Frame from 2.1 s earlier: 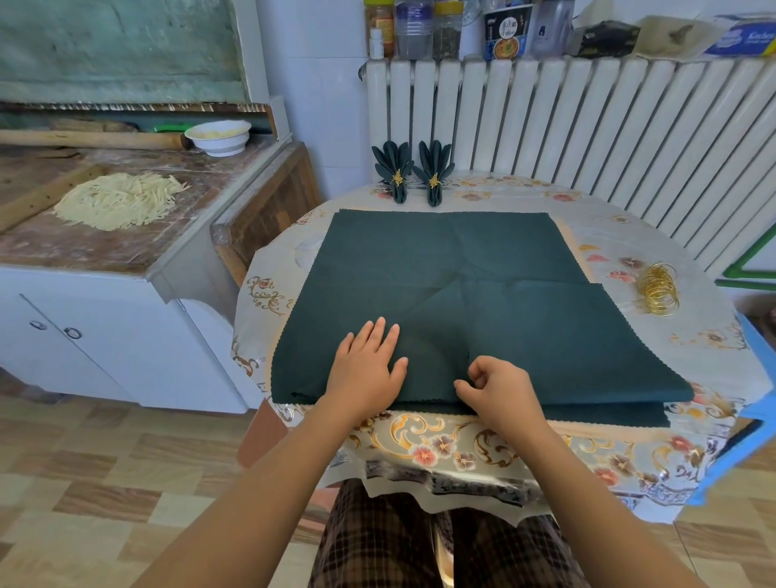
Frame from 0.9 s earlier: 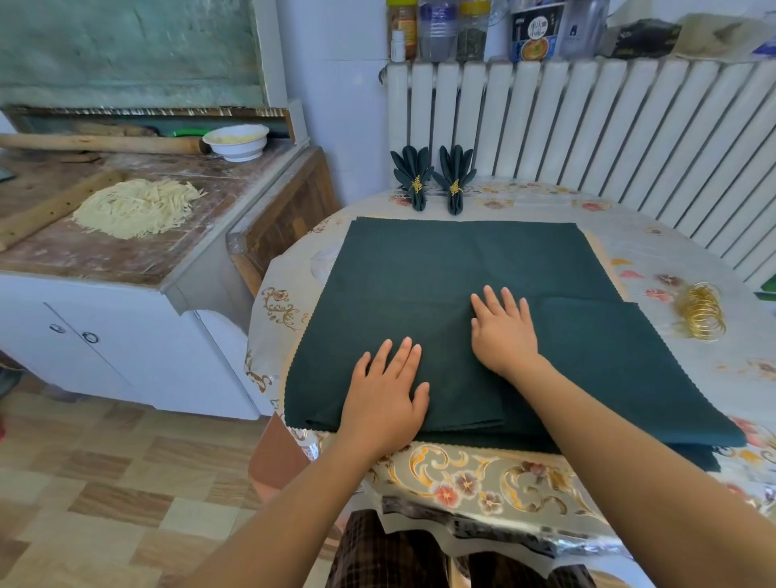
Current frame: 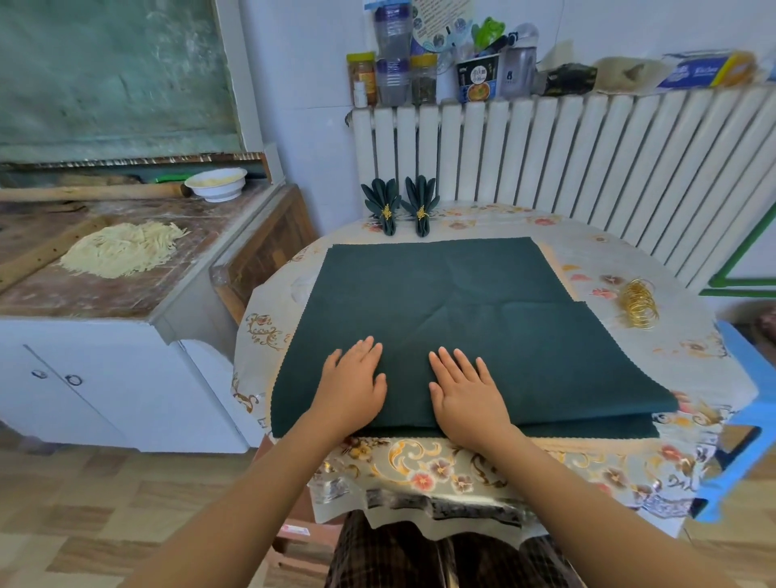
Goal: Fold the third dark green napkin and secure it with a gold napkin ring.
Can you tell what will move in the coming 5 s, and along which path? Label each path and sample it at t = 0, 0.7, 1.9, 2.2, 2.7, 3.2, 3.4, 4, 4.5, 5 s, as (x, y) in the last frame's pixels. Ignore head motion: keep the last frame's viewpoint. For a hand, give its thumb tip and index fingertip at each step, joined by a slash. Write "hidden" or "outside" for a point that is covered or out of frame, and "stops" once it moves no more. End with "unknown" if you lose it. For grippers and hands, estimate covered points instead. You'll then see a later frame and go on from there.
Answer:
left hand: (382, 366)/(378, 335) (442, 324)/(453, 307) (456, 330)/(456, 307) (451, 334)/(444, 325) (468, 333)/(465, 304) (476, 348)/(470, 320) (476, 348)/(470, 321) (434, 398)/(445, 388) (443, 416)/(463, 394) (412, 406)/(434, 398)
right hand: (432, 377)/(433, 345) (435, 388)/(444, 384) (567, 313)/(576, 306) (545, 339)/(557, 336) (484, 399)/(494, 400) (478, 405)/(485, 405) (478, 398)/(472, 398) (465, 423)/(460, 416) (467, 419)/(459, 410) (469, 415)/(470, 417)

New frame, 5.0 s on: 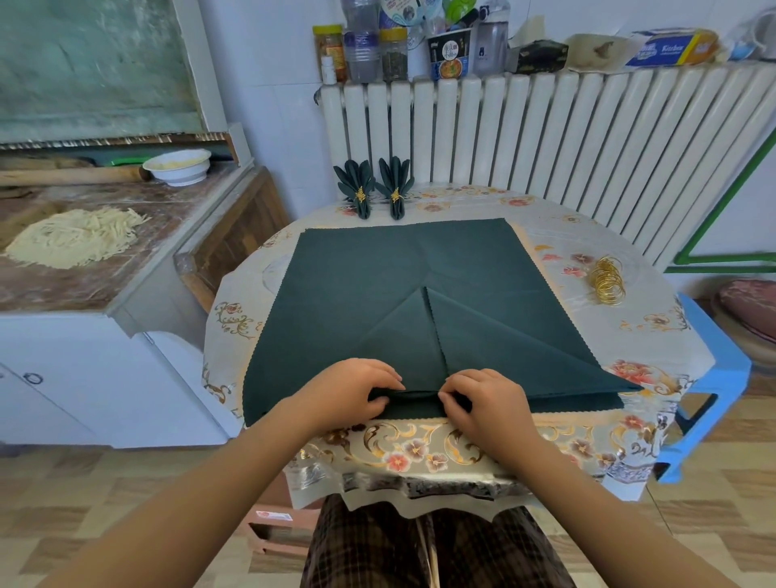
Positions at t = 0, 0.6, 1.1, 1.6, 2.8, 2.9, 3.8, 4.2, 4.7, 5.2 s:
dark green cloth napkin: (436, 352) (455, 340) (466, 349) (466, 349) (462, 349) (466, 351) (453, 329) (437, 331) stops
left hand: (385, 390)/(407, 381) (379, 281)/(375, 273) (418, 291)/(416, 292) (417, 286)/(412, 283) (478, 367)/(451, 316) (478, 370)/(452, 317) (500, 378)/(468, 385) (466, 365)/(448, 385) (456, 362)/(451, 354) (430, 357)/(452, 354)
right hand: (441, 396)/(442, 398) (438, 379)/(452, 398) (436, 391)/(453, 393) (443, 371)/(441, 385) (561, 366)/(590, 369) (564, 368)/(596, 378) (488, 284)/(493, 289) (438, 286)/(447, 295) (433, 288)/(436, 289) (471, 367)/(463, 364)

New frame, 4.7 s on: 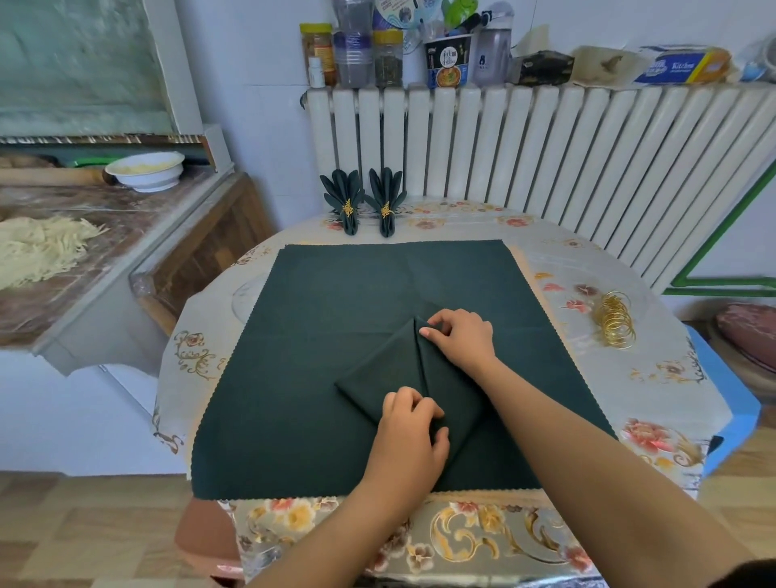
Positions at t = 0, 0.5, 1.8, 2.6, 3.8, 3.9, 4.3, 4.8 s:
dark green cloth napkin: (420, 382) (423, 384) (450, 473) (441, 491) (445, 481) (440, 487) (427, 486) (424, 482)
left hand: (448, 420)/(442, 408) (417, 412)/(443, 408) (460, 453)/(459, 405) (430, 462)/(448, 448) (432, 501)/(431, 488) (407, 501)/(412, 498) (397, 461)/(393, 465) (398, 466)/(402, 466)
right hand: (423, 323)/(427, 323) (465, 430)/(455, 428) (480, 452)/(466, 410) (480, 440)/(474, 441) (479, 488)/(468, 468) (475, 510)/(466, 484) (471, 488)/(468, 482) (475, 486)/(465, 481)

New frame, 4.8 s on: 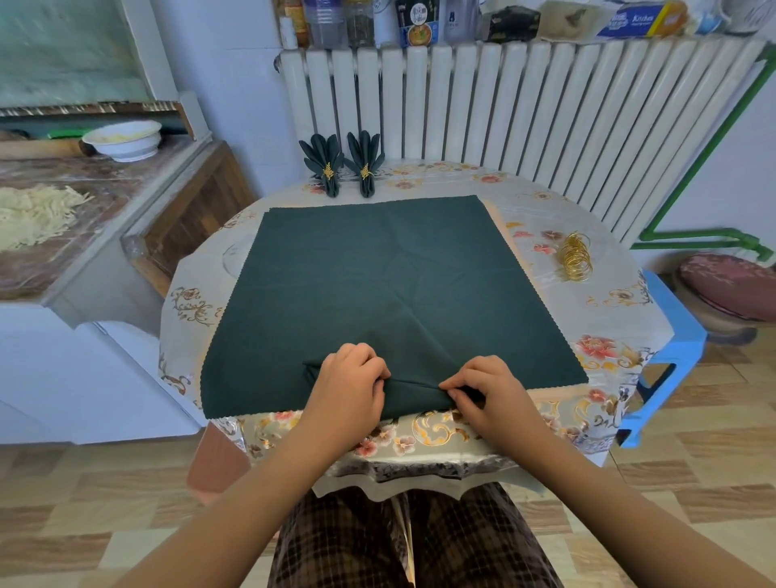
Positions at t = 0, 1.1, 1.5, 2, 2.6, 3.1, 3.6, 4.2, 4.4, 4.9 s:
dark green cloth napkin: (406, 393) (405, 383) (412, 389) (413, 391) (396, 395) (393, 396) (389, 399) (387, 404) (389, 403) (382, 417)
left hand: (384, 381)/(387, 381) (435, 348)/(433, 342) (403, 376)/(407, 377) (407, 377)/(404, 379) (410, 388)/(406, 373) (409, 390)/(409, 376) (405, 399)/(409, 360) (421, 373)/(420, 374) (413, 387)/(412, 379) (408, 422)/(394, 393)
right hand: (450, 393)/(441, 389) (438, 379)/(449, 370) (439, 393)/(445, 369) (442, 397)/(441, 388) (437, 387)/(438, 385) (436, 391)/(441, 379) (436, 391)/(444, 376) (437, 393)/(437, 373) (438, 394)/(439, 376) (436, 384)/(441, 374)

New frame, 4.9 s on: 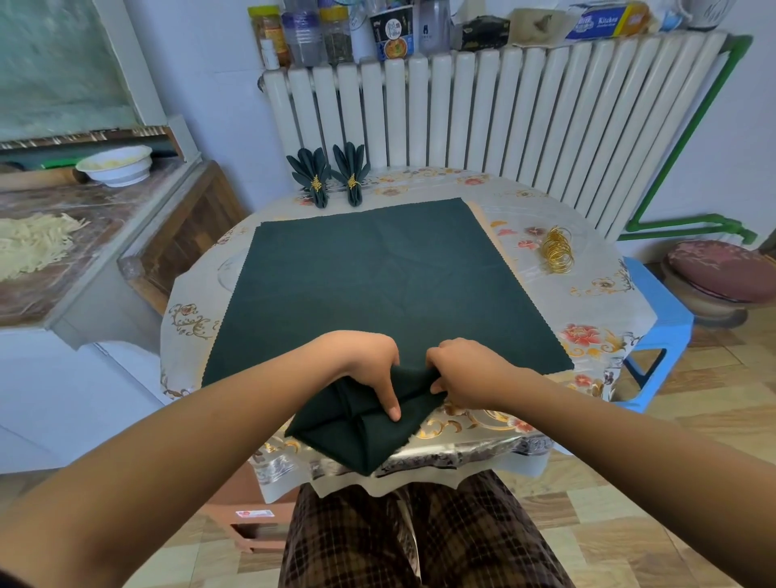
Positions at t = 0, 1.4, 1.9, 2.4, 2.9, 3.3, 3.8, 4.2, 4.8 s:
dark green cloth napkin: (378, 415) (379, 363) (392, 375) (392, 358) (396, 333) (394, 338) (395, 335) (414, 322) (420, 318)
left hand: (403, 416)/(388, 390) (361, 363)/(337, 338) (378, 377)/(394, 344) (387, 362)/(396, 340) (400, 326)/(410, 289) (383, 348)/(410, 311) (391, 328)/(405, 305) (413, 310)/(417, 304) (421, 314)/(418, 303)
right hand: (428, 380)/(433, 369) (412, 347)/(430, 357) (417, 362)/(409, 360) (414, 367)/(414, 356) (411, 347)/(416, 323) (410, 346)/(414, 321) (420, 347)/(417, 319) (439, 325)/(445, 319) (436, 320)/(439, 313)

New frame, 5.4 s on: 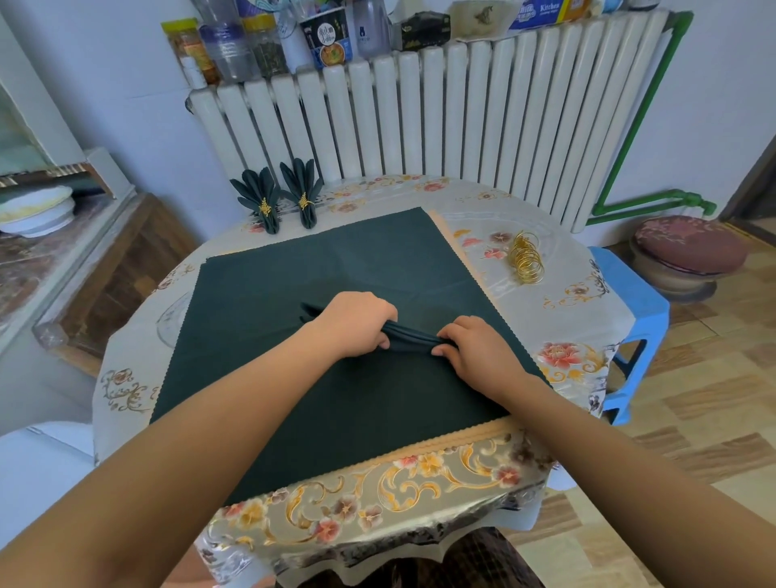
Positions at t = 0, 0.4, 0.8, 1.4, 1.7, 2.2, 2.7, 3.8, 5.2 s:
dark green cloth napkin: (394, 336) (421, 292) (433, 274) (429, 272) (419, 286) (402, 319) (380, 332) (387, 349) (388, 360)
gold leaf napkin ring: hidden hidden hidden (535, 274) (517, 295) (443, 324) (406, 350) (406, 373) (396, 375)
left hand: (391, 336)/(389, 325) (415, 294)/(414, 289) (428, 273)/(426, 264) (429, 273)/(426, 261) (418, 291)/(415, 279) (408, 327)/(406, 313) (388, 344)/(394, 323) (384, 349)/(397, 325) (360, 309)/(351, 328)
right hand: (429, 343)/(432, 331) (468, 303)/(472, 294) (513, 271)/(547, 256) (522, 269)/(543, 257) (500, 298)/(510, 282) (425, 347)/(434, 315) (380, 371)/(407, 351) (387, 382)/(411, 372) (388, 307)/(397, 317)

